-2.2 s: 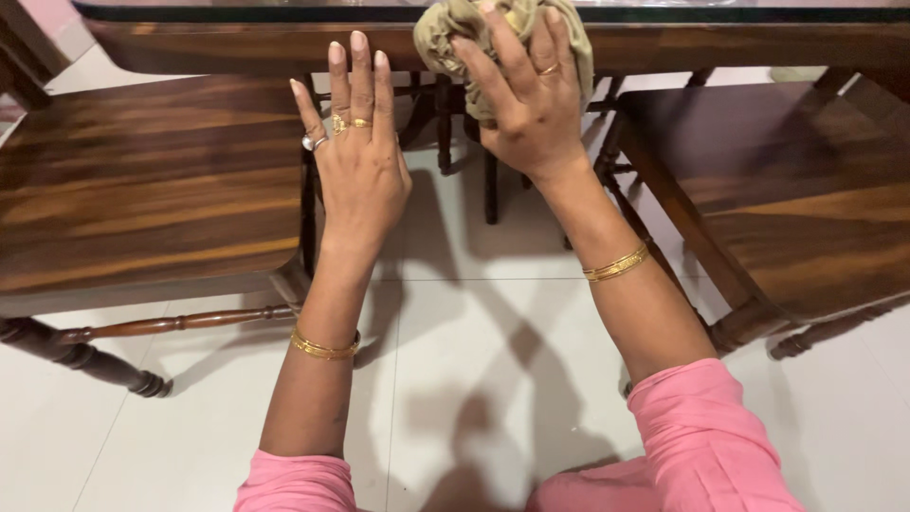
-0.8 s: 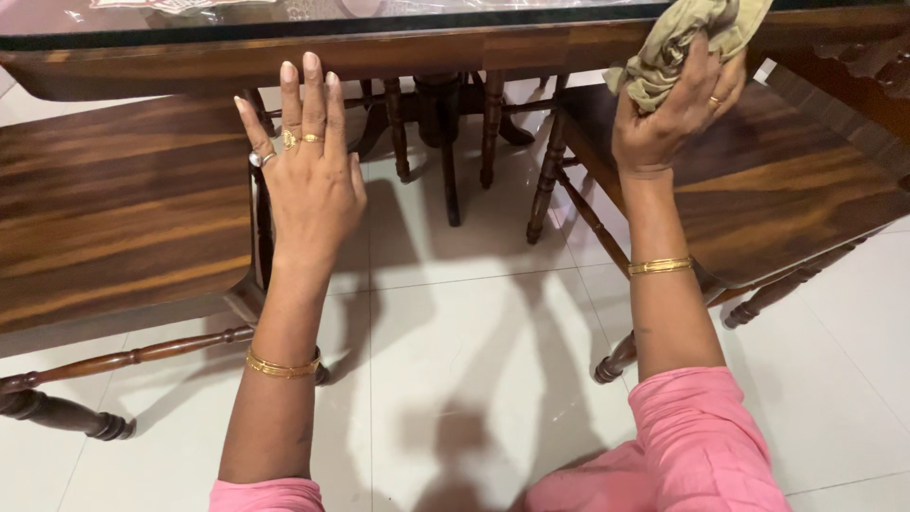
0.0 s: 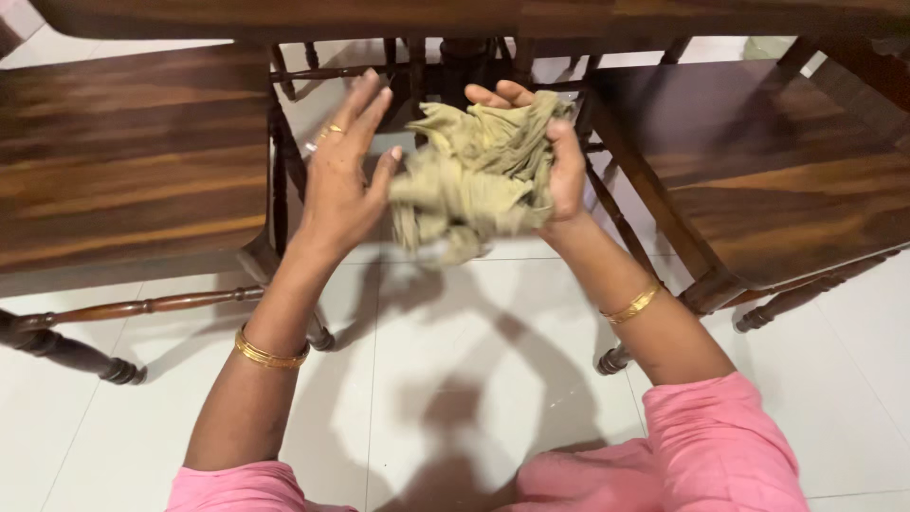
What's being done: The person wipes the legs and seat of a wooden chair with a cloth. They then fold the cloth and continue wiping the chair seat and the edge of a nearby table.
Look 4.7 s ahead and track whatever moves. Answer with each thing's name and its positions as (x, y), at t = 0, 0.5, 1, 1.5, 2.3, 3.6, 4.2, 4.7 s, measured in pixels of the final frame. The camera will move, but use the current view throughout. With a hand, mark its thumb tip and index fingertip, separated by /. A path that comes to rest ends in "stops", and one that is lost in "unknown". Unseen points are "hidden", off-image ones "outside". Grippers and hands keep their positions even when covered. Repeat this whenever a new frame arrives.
olive-green cleaning cloth: (476, 171) (493, 187) (430, 238) (422, 227) (415, 249) (459, 209) (376, 237) (407, 205)
left hand: (398, 155)/(387, 89) (459, 213)/(462, 185) (421, 219)/(425, 212) (355, 152)/(365, 168) (349, 147)/(363, 157) (424, 191)/(434, 184) (387, 174)/(409, 167) (346, 164)/(368, 162)
right hand: (544, 117)/(498, 90) (539, 123)/(502, 93) (488, 161)/(483, 125) (479, 176)/(476, 149) (471, 180)/(468, 160) (512, 146)/(502, 148) (442, 188)/(435, 154) (496, 134)/(486, 139)

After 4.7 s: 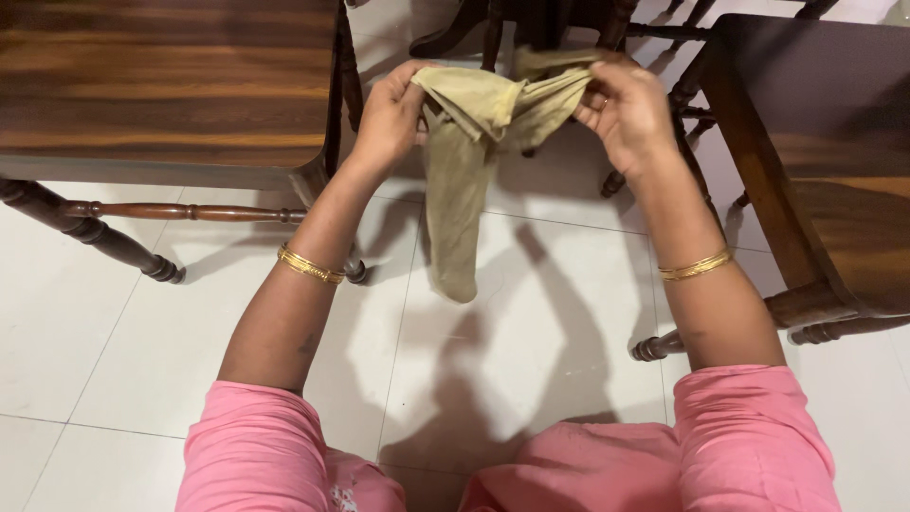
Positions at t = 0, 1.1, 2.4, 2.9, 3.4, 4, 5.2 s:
olive-green cleaning cloth: (481, 135) (445, 165) (528, 141) (497, 191) (524, 148) (519, 160) (492, 153)
left hand: (422, 76)/(445, 77) (411, 61)/(458, 65) (510, 133)/(514, 144) (498, 115)/(491, 132) (477, 115)/(480, 124) (477, 127)/(461, 141) (487, 112)/(490, 85)
right hand: (600, 65)/(587, 69) (557, 157)/(545, 155) (586, 47)/(573, 45) (534, 133)/(537, 144) (553, 98)/(549, 116) (575, 62)/(550, 71) (518, 117)/(511, 111)

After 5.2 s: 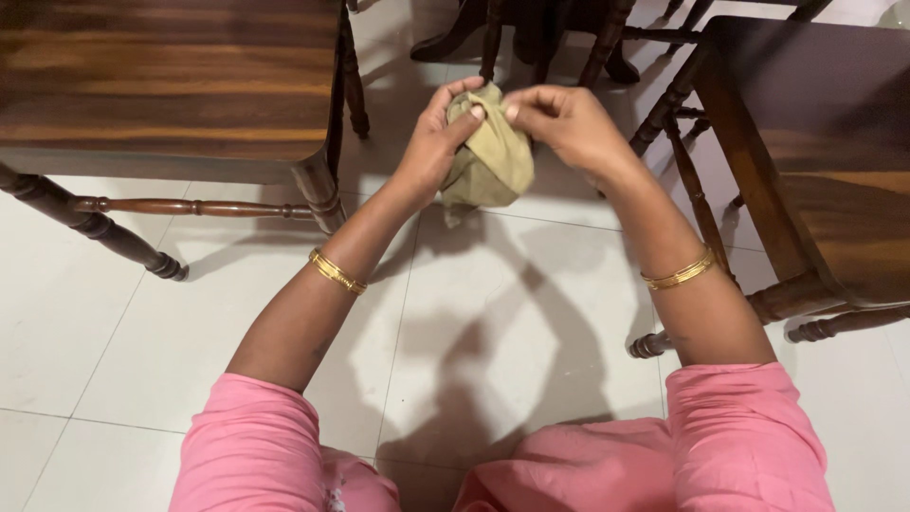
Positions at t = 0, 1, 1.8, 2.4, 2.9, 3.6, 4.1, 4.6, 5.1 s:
olive-green cleaning cloth: (486, 149) (474, 138) (494, 134) (489, 167) (526, 119) (501, 133) (521, 84) (521, 90) (507, 93)
left hand: (481, 109)/(483, 83) (444, 77)/(477, 77) (448, 77)/(467, 100) (476, 90)/(493, 77) (491, 108)/(471, 107) (498, 159)/(487, 109) (509, 105)/(488, 60) (543, 119)/(516, 81) (521, 117)/(487, 65)
right hand: (510, 113)/(504, 108) (496, 191)/(474, 160) (532, 94)/(537, 83) (511, 142)/(495, 151) (560, 89)/(541, 88) (503, 144)/(501, 85) (505, 133)/(552, 65) (517, 125)/(542, 124) (516, 136)/(548, 50)

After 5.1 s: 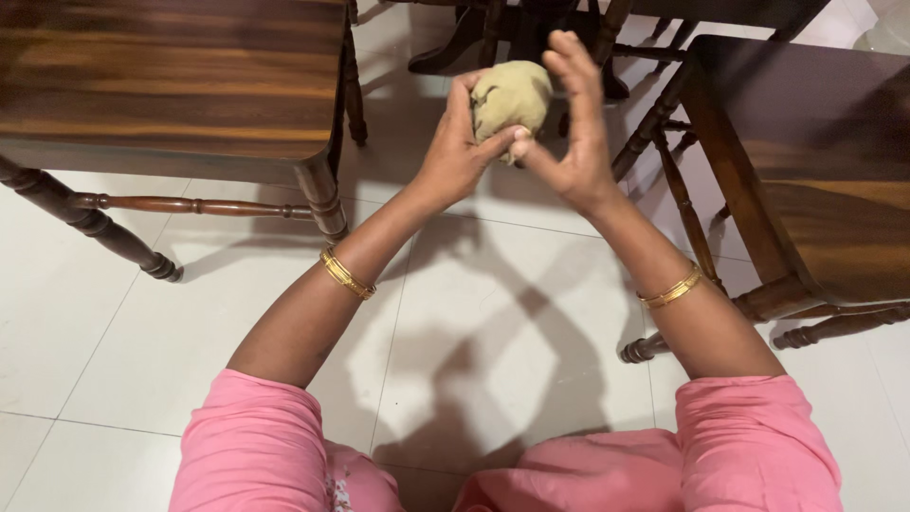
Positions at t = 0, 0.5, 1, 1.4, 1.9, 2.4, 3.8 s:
olive-green cleaning cloth: (510, 102) (527, 114) (546, 108) (541, 121) (468, 104) (473, 116) (498, 112)
left hand: (524, 126)/(492, 76) (510, 115)/(511, 102) (509, 108)/(477, 48) (566, 149)/(536, 66) (451, 83)/(465, 45) (454, 94)/(485, 53) (504, 105)/(489, 60)
right hand: (519, 144)/(552, 63) (495, 152)/(556, 68) (507, 140)/(574, 67) (519, 131)/(560, 87) (501, 157)/(549, 71) (498, 140)/(513, 104) (504, 148)/(525, 113)

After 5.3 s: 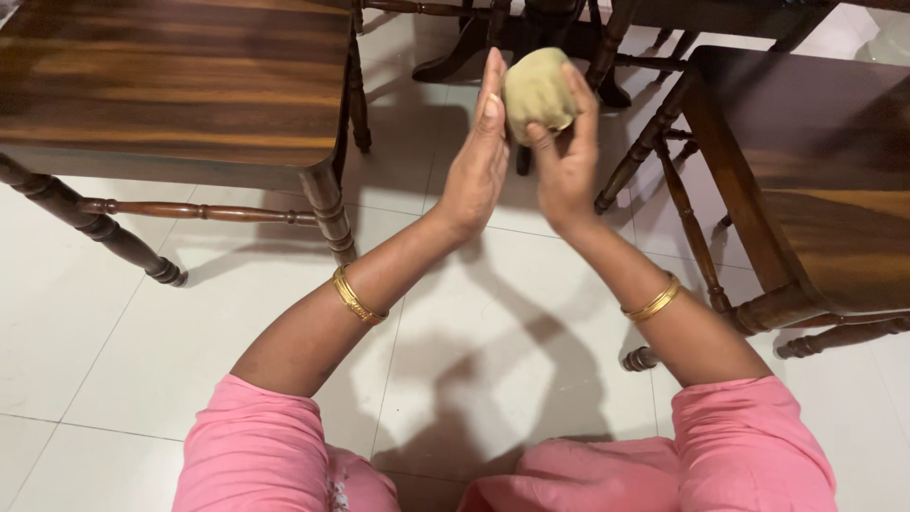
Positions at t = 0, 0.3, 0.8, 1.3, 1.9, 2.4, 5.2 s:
olive-green cleaning cloth: (539, 94) (543, 91) (531, 99) (692, 19) outside outside outside
left hand: (488, 98)/(488, 48) (528, 121)/(489, 44) (507, 134)/(488, 56) (552, 111)/(527, 19) (479, 43)/outside (475, 48)/outside (244, 117)/(165, 12)
right hand: (528, 122)/(566, 69) (577, 102)/(578, 56) (544, 142)/(566, 65) (663, 45)/(662, 6) (654, 27)/outside (608, 6)/outside outside

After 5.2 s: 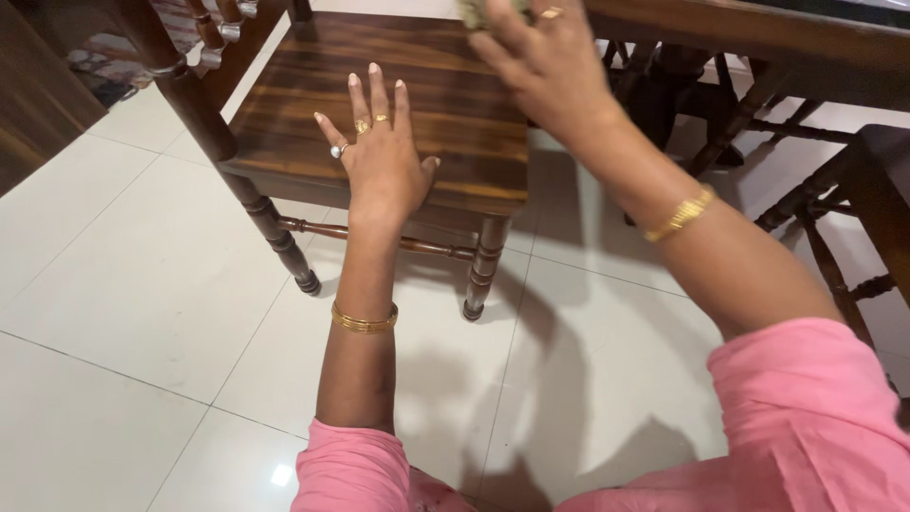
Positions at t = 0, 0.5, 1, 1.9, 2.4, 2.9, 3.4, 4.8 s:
olive-green cleaning cloth: (495, 11) (770, 50) outside outside outside outside outside outside
left hand: (434, 166)/(395, 84) (466, 165)/(441, 74) (571, 142)/(575, 41) (690, 186)/(740, 116) (874, 177)/outside outside outside outside
right hand: (516, 62)/(490, 41) (736, 85)/(735, 54) unknown

